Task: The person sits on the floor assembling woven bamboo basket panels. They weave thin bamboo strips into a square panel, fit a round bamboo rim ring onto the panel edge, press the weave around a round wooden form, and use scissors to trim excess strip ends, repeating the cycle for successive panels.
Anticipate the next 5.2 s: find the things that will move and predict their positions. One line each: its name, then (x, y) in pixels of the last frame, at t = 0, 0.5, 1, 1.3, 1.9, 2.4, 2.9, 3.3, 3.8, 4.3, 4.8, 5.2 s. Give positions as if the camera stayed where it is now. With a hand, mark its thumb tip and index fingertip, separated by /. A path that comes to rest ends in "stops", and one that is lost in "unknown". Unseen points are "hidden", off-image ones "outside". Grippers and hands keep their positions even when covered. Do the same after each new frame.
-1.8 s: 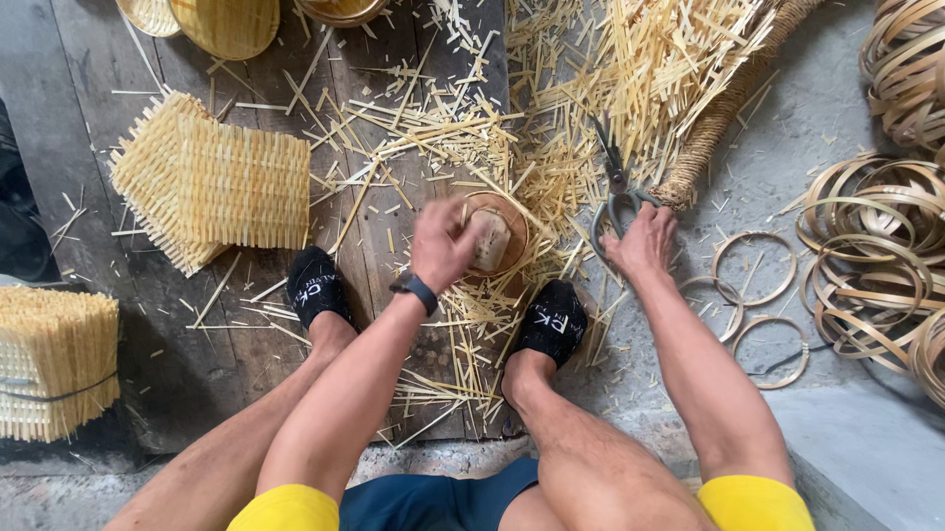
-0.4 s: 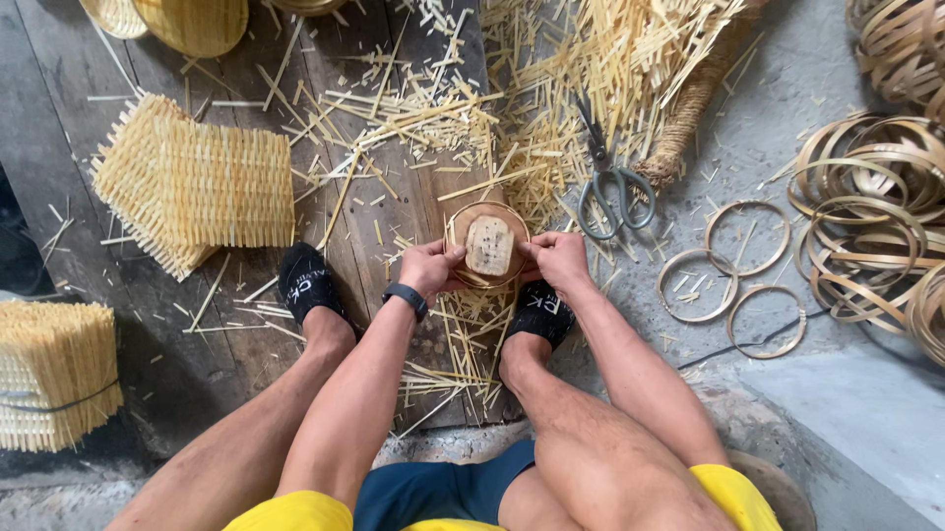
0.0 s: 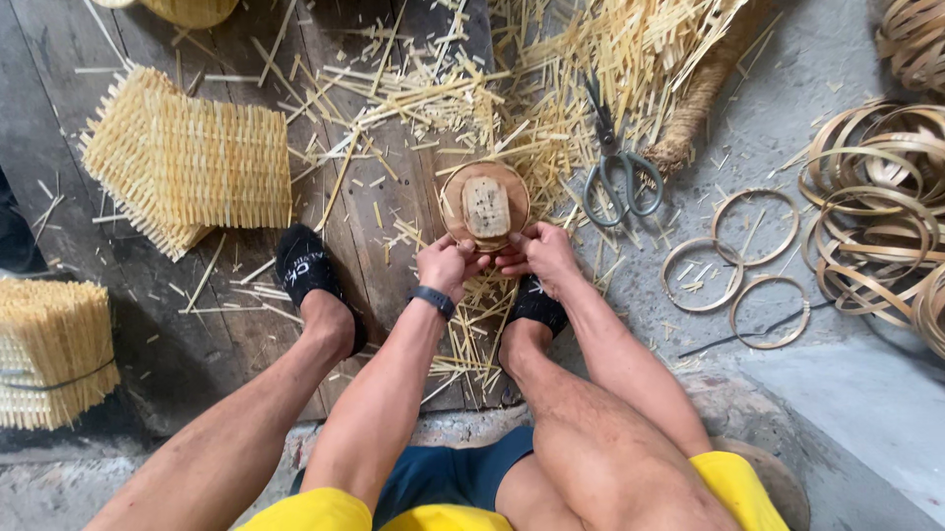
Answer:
round wooden form with block handle: (486, 205) (500, 215) (506, 218) (534, 208) (529, 216) (466, 204) (453, 201) hidden hidden hidden hidden hidden
round woven bamboo dish: (484, 207) (489, 207) (454, 203) (409, 102) hidden hidden hidden hidden hidden hidden hidden hidden
woven bamboo panel: (223, 164) (223, 164) (223, 164) (223, 164) (223, 164) (223, 164) (192, 134) (410, 167) (443, 212) stops
bamboo rim ring: (701, 274) (701, 274) (701, 274) (701, 274) (701, 274) (701, 274) (701, 274) (701, 274) (701, 274) (701, 274) (706, 287) (695, 227)
left hand: (474, 230)/(478, 219) (484, 222)/(473, 197) (439, 130)/(452, 146) (378, 13)/(391, 38) outside (413, 170)/(396, 142) (251, 159)/(222, 133) (403, 223)/(433, 191) (419, 198)/(407, 191) (408, 204)/(397, 194) (354, 208)/(321, 190) (437, 221)/(435, 205)
right hand: (505, 226)/(508, 233) (493, 219)/(506, 205) (511, 214)/(509, 216) (553, 204)/(544, 217) (544, 210)/(536, 215) (485, 202)/(485, 184) (494, 198)/(486, 187) (514, 170)/(489, 171) (481, 196)/(488, 191) (475, 206)/(489, 202) (722, 253)/(757, 240) (730, 230)/(735, 232)

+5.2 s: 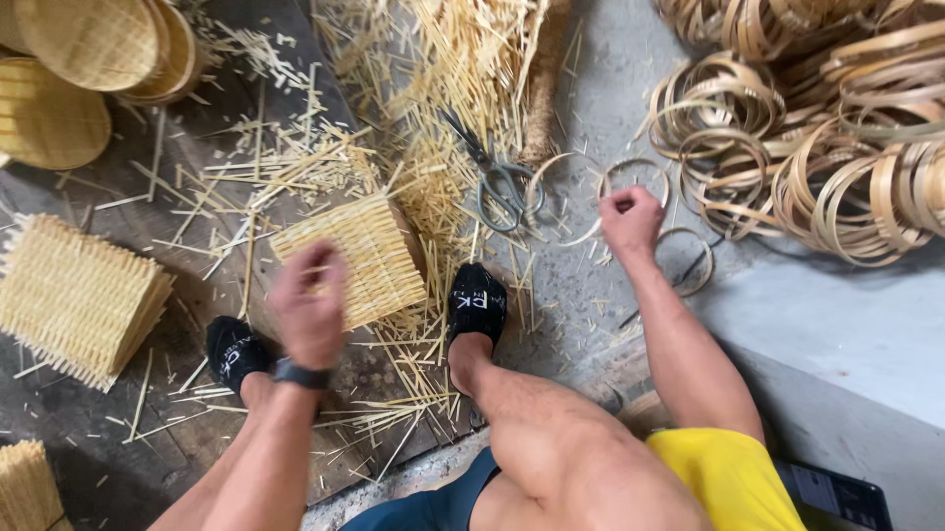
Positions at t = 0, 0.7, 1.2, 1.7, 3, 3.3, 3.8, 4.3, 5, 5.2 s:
woven bamboo panel: (354, 261) (354, 261) (354, 261) (354, 261) (354, 261) (354, 261) (354, 261) (344, 246) stops
bamboo rim ring: (569, 199) (378, 383) (343, 351) (287, 307) (332, 262) (331, 267) (329, 264) (315, 274) (318, 261) (320, 256)
left hand: (337, 261)/(331, 248) (326, 206)/(390, 260) (278, 202)/(334, 255) (273, 207)/(273, 235) (305, 245)/(300, 236) (309, 249)/(301, 240) (312, 243)/(302, 239) (343, 213)/(331, 190) (343, 191)/(342, 190) (341, 190)/(340, 189)
right hand: (604, 194)/(609, 195) (386, 279)/(364, 266) (321, 255)/(322, 232) (359, 182)/(392, 220) (380, 218)/(381, 212) (377, 219)/(378, 212) (377, 223)/(380, 213) (356, 271)/(369, 300) (373, 256)/(382, 276) (359, 209)/(369, 209)

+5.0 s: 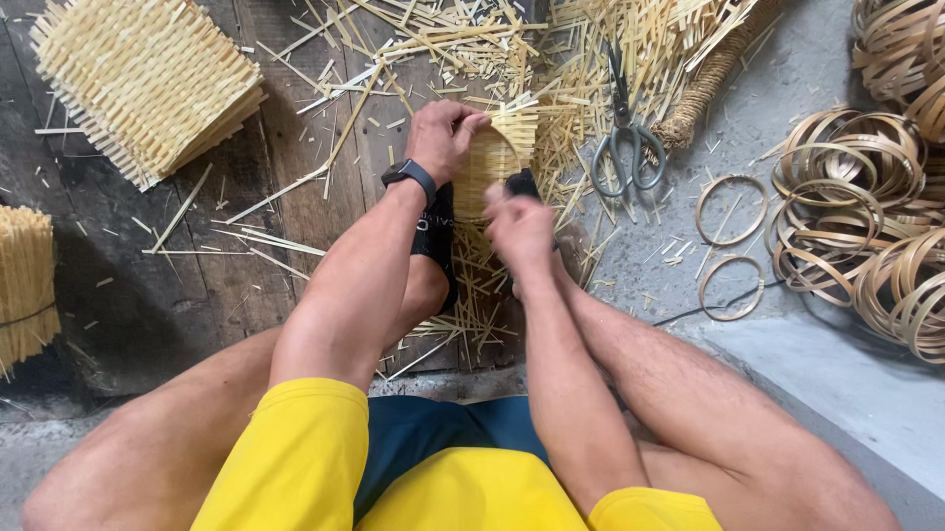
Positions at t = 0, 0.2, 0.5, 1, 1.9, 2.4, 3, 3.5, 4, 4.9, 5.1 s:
large metal scissors: (623, 127) (623, 127) (623, 127) (623, 127) (623, 127) (617, 125) (600, 178) (542, 159) (544, 154) (538, 154) (547, 153)
round wooden form with block handle: hidden hidden hidden hidden hidden (487, 170) (499, 141) (487, 158) stops
woven bamboo panel: (489, 159) (489, 150) (497, 159) (489, 150) (488, 201) (532, 171) (545, 118) (521, 139) (519, 137) (526, 148) (523, 140)
left hand: (502, 100)/(496, 98) (500, 98)/(495, 96) (504, 95)/(495, 100) (481, 78)/(446, 60) (465, 125)/(460, 92) (465, 223)/(482, 210) (518, 171)/(529, 130) (505, 181)/(490, 113) (501, 187)/(503, 116) (474, 178)/(513, 124) (518, 169)/(499, 116)
right hand: (489, 181)/(485, 204) (505, 127)/(509, 130) (506, 126)/(509, 140) (448, 74)/(458, 104) (602, 30)/(598, 38) (610, 170)/(634, 146) (576, 198)/(603, 199) (559, 178)/(584, 164) (576, 154)/(583, 151) (568, 162)/(580, 151) (564, 165)/(586, 149)

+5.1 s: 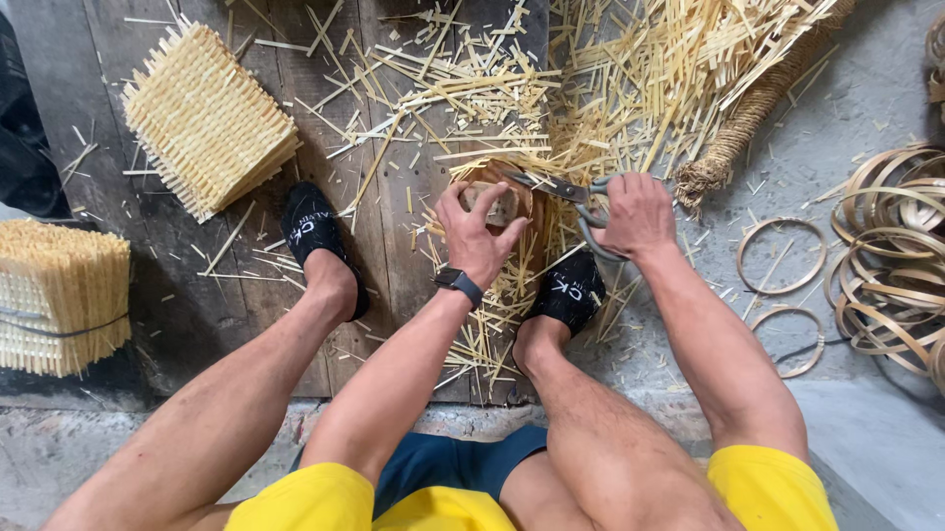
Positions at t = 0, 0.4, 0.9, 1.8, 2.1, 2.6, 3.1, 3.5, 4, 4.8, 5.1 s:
large metal scissors: (571, 193) (566, 196) (573, 201) (556, 189) (559, 188) (560, 187) (577, 188) (591, 178) (622, 155) stops
round wooden form with block handle: (498, 205) (494, 202) (495, 206) (490, 201) (493, 202) (494, 203) (489, 201) (495, 207) (503, 229) (494, 218) (493, 209)
bamboo rim ring: hidden hidden hidden hidden hidden hidden (489, 201) (495, 207) (508, 207) (495, 219) (490, 209)
left hand: (530, 214)/(509, 163) (521, 216)/(488, 152) (522, 221)/(506, 162) (495, 223)/(515, 160) (490, 230)/(526, 180) (521, 222)/(533, 197) (518, 231)/(522, 195) (523, 239)/(522, 176) (515, 187)/(515, 170) (481, 220)/(490, 219) (473, 206)/(479, 201)
right hand: (588, 206)/(612, 191) (592, 204)/(609, 188) (601, 204)/(609, 201) (575, 204)/(596, 189) (571, 209)/(599, 188) (580, 208)/(606, 183) (585, 203)/(613, 188) (588, 197)/(620, 193) (530, 212)/(529, 200) (520, 226)/(529, 232) (524, 216)/(532, 238)

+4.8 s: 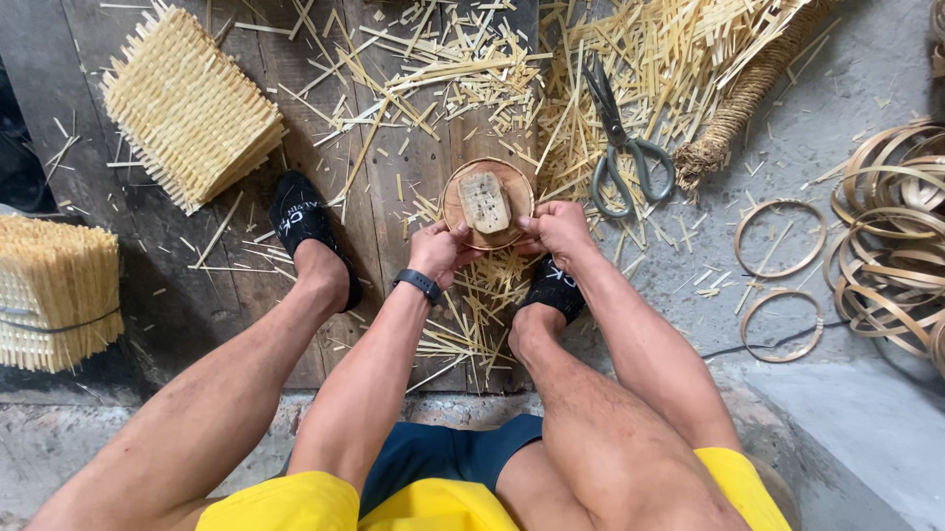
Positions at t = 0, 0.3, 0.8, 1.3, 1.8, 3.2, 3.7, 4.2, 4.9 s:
round wooden form with block handle: (487, 204) (486, 195) (518, 204) (517, 187) (515, 188) (559, 209) (487, 189) (479, 180) hidden
woven bamboo panel: (489, 205) (483, 195) (512, 185) (504, 163) (502, 168) hidden hidden hidden hidden
woven bamboo panel: (191, 108) (191, 108) (191, 108) (191, 108) (191, 108) (191, 108) (191, 108) (176, 85) (469, 176)
left hand: (474, 206)/(483, 205) (465, 192)/(471, 186) (504, 154)/(507, 150) (500, 123)/(505, 144) (500, 120)/(502, 139) outside (466, 162)/(465, 155) (235, 133)/(209, 101) (471, 225)/(484, 213)
right hand: (514, 212)/(524, 218) (518, 202)/(527, 224) (501, 218)/(525, 213) (498, 202)/(519, 192) (493, 199)/(516, 192) (577, 216)/(564, 223) (520, 177)/(506, 184) (517, 199)/(509, 214) (540, 171)/(521, 171)

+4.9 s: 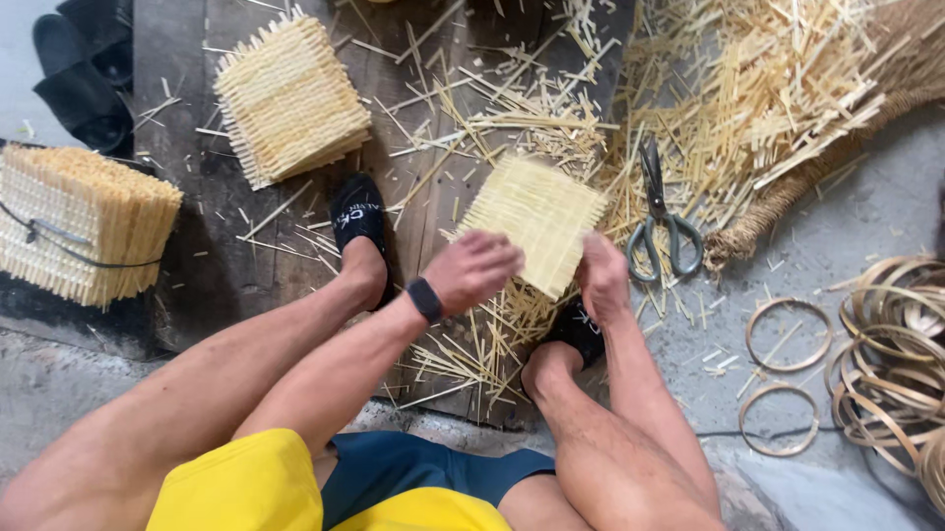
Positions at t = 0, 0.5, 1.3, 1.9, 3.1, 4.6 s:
bamboo rim ring: (787, 335) (787, 335) (790, 353) (640, 352) (523, 239) (524, 235)
left hand: (517, 266)/(532, 258) (504, 218)/(493, 204) (431, 191)/(411, 168) (593, 241)/(601, 255) (464, 123)/(491, 157) (494, 208)/(490, 195)
right hand: (587, 233)/(568, 229) (552, 232)/(563, 222) (738, 349)/(744, 350) (635, 283)/(661, 253) (684, 203)/(617, 214) (567, 226)/(579, 213)

